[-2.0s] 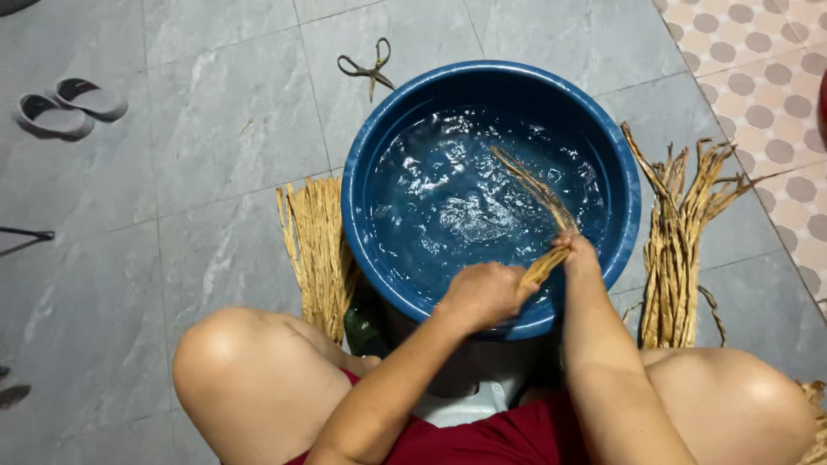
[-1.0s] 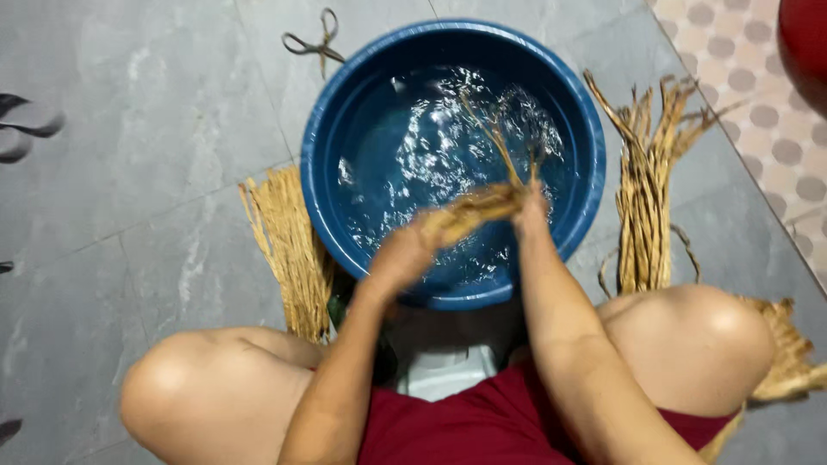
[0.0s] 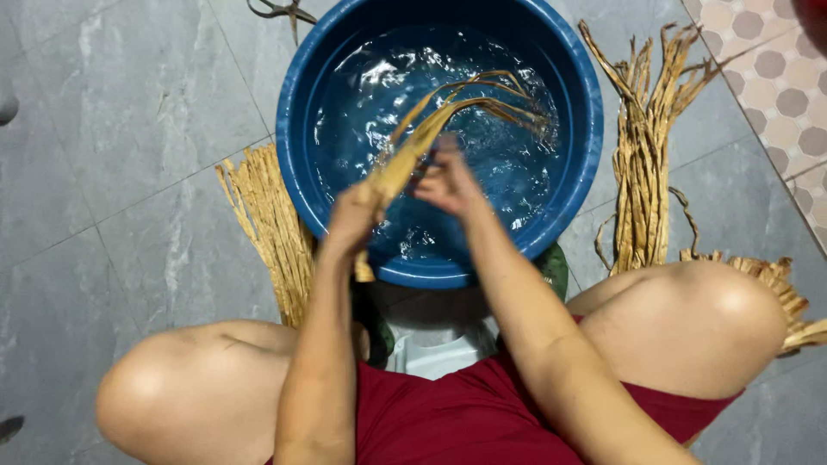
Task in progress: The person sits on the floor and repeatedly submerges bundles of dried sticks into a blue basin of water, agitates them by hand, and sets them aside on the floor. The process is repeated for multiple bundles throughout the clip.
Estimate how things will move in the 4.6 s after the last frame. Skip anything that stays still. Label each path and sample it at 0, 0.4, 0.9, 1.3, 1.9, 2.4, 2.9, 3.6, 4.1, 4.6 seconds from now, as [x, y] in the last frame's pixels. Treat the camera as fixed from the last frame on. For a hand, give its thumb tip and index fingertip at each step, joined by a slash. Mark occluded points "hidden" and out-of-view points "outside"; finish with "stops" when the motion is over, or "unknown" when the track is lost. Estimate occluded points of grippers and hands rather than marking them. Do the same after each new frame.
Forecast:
small bundle of dried tan stalks: [424, 133] [473, 194] [372, 90] [426, 91] [427, 122] [450, 153] [475, 185] [437, 142] [429, 126] [481, 189]
left hand: [382, 192]/[386, 197] [430, 231]/[429, 238] [332, 157]/[338, 142] [406, 221]/[400, 202] [464, 213]/[462, 226] [388, 220]/[397, 227] [444, 239]/[441, 265] [446, 223]/[442, 247] [392, 193]/[398, 217] [438, 247]/[435, 266]
right hand: [453, 143]/[432, 157] [495, 144]/[492, 136] [534, 137]/[508, 148] [445, 178]/[441, 176] [432, 169]/[430, 172] [539, 114]/[499, 123] [477, 149]/[470, 139] [432, 159]/[429, 158] [484, 125]/[459, 143] [499, 134]/[492, 131]

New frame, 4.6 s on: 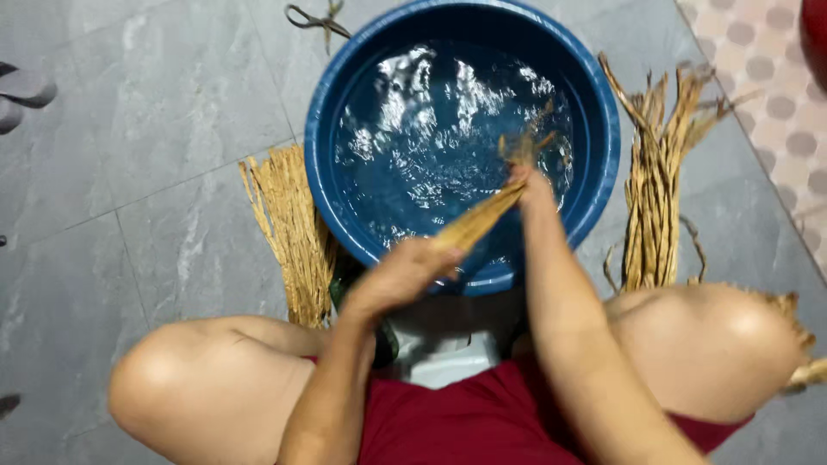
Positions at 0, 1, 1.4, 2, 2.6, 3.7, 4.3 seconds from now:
small bundle of dried tan stalks: [498, 204] [430, 136] [436, 148] [492, 209] [471, 158] [490, 195] [447, 125]
left hand: [456, 254]/[451, 274] [376, 195]/[382, 211] [434, 233]/[426, 239] [446, 252]/[443, 270] [461, 239]/[458, 255] [424, 234]/[428, 235] [422, 238]/[419, 235]
right hand: [516, 154]/[509, 151] [532, 164]/[532, 170] [440, 204]/[441, 208] [544, 157]/[528, 147] [457, 167]/[448, 163] [565, 148]/[545, 145] [444, 206]/[452, 198]

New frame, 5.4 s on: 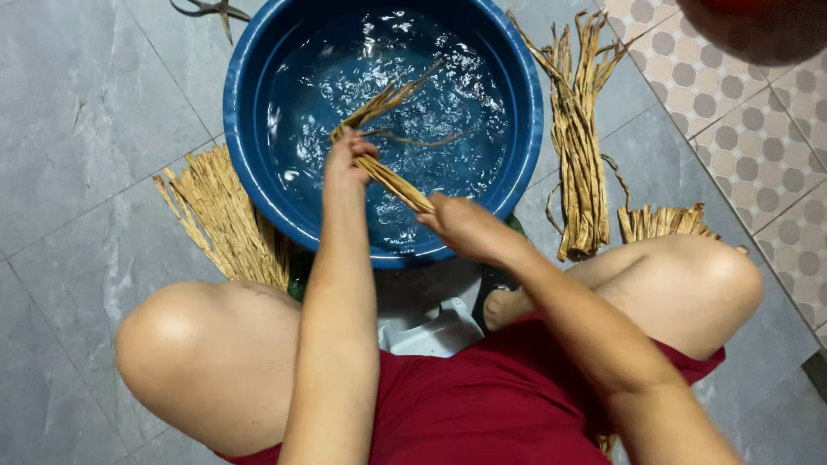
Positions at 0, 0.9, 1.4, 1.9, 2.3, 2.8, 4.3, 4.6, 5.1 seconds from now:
small bundle of dried tan stalks: [368, 163] [545, 77] [589, 122] [579, 133] hidden hidden hidden hidden hidden
small bundle of dried tan stalks: hidden hidden hidden hidden hidden hidden [156, 122] [194, 79] [335, 98]
left hand: [344, 120]/[356, 124] [338, 74]/[354, 84] [357, 34]/[348, 28] [244, 69]/[240, 65] [239, 99]/[229, 82] [207, 259]/[194, 262] [163, 211]/[144, 208] [259, 88]/[262, 85] [346, 152]/[318, 139]
right hand: [420, 217]/[435, 216] [755, 107]/[730, 127] [617, 185]/[611, 191] [581, 218]/[600, 212] [618, 119]/[622, 109] [532, 122]/[524, 99] [524, 97]/[516, 73] [524, 93]/[512, 67] [521, 108]/[514, 90]

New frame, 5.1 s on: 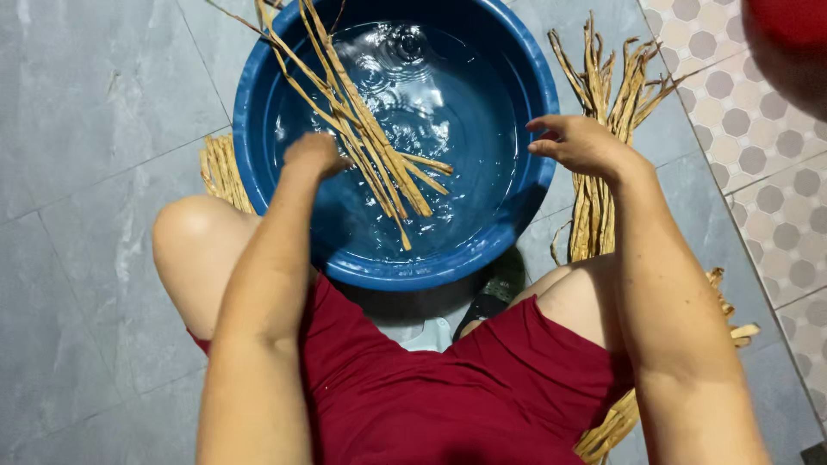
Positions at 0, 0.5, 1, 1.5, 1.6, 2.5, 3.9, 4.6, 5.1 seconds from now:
small bundle of dried tan stalks: [351, 116] [351, 116] [354, 117] [383, 105] [385, 107] [440, 139] [448, 154] [423, 156] [445, 180]
left hand: [356, 159]/[333, 141] [401, 173]/[389, 174] [422, 201]/[417, 207] [427, 185]/[430, 192] [432, 193]/[432, 201] [407, 199]/[402, 198] [373, 209]/[376, 210] [357, 204]/[363, 204] [411, 261]/[407, 271]
right hand: [532, 148]/[530, 126] [419, 158]/[433, 133] [407, 192]/[400, 206] [405, 167]/[403, 177] [405, 166]/[403, 173] [394, 151]/[388, 158] [413, 163]/[397, 169] [486, 149]/[456, 148] [454, 172]/[449, 171]

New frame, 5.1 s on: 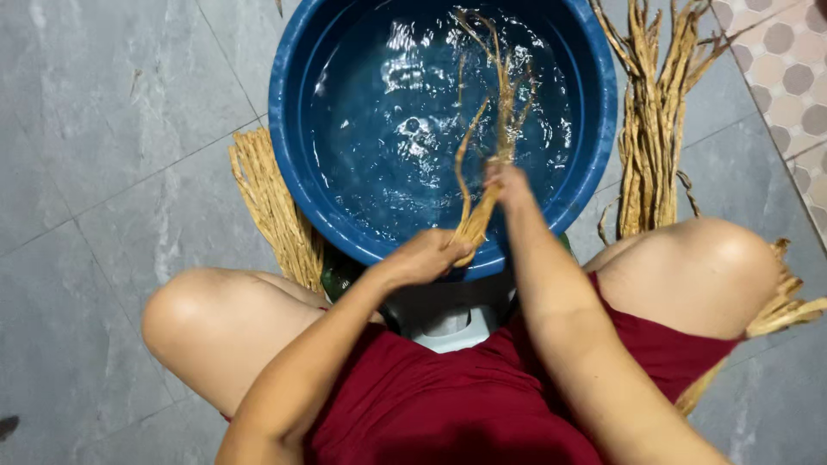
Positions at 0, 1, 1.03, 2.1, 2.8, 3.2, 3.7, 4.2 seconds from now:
small bundle of dried tan stalks: [499, 161] [483, 132] [484, 125] [448, 93] [420, 118] [416, 115] [419, 123] [450, 107]
left hand: [463, 248]/[457, 258] [407, 193]/[411, 196] [407, 189]/[409, 189] [436, 158]/[453, 160] [434, 158]/[456, 149] [418, 153]/[444, 153] [429, 154]/[451, 156] [475, 182]/[471, 181]
right hand: [491, 153]/[487, 152] [528, 125]/[503, 134] [514, 125]/[490, 139] [433, 157]/[434, 141] [447, 151]/[446, 132] [428, 163]/[424, 150] [435, 161]/[436, 142] [460, 148]/[450, 152]

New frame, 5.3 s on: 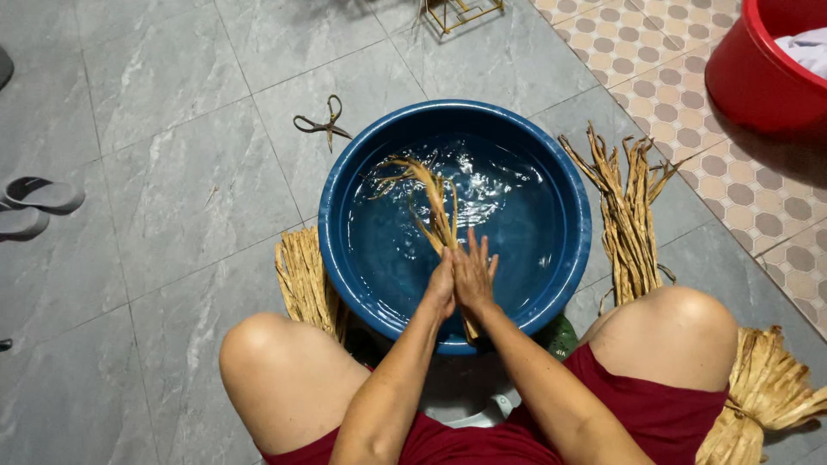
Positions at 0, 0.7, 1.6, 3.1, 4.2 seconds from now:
small bundle of dried tan stalks: [443, 232] [506, 229] [460, 212] [416, 214] [424, 238]
left hand: [442, 247]/[464, 246] [486, 277]/[488, 277] [426, 246]/[431, 263] [433, 247]/[402, 239] [443, 293]/[440, 291]
right hand: [454, 255]/[452, 241] [498, 218]/[492, 233] [557, 203]/[506, 205] [483, 239]/[474, 241] [445, 302]/[447, 304]

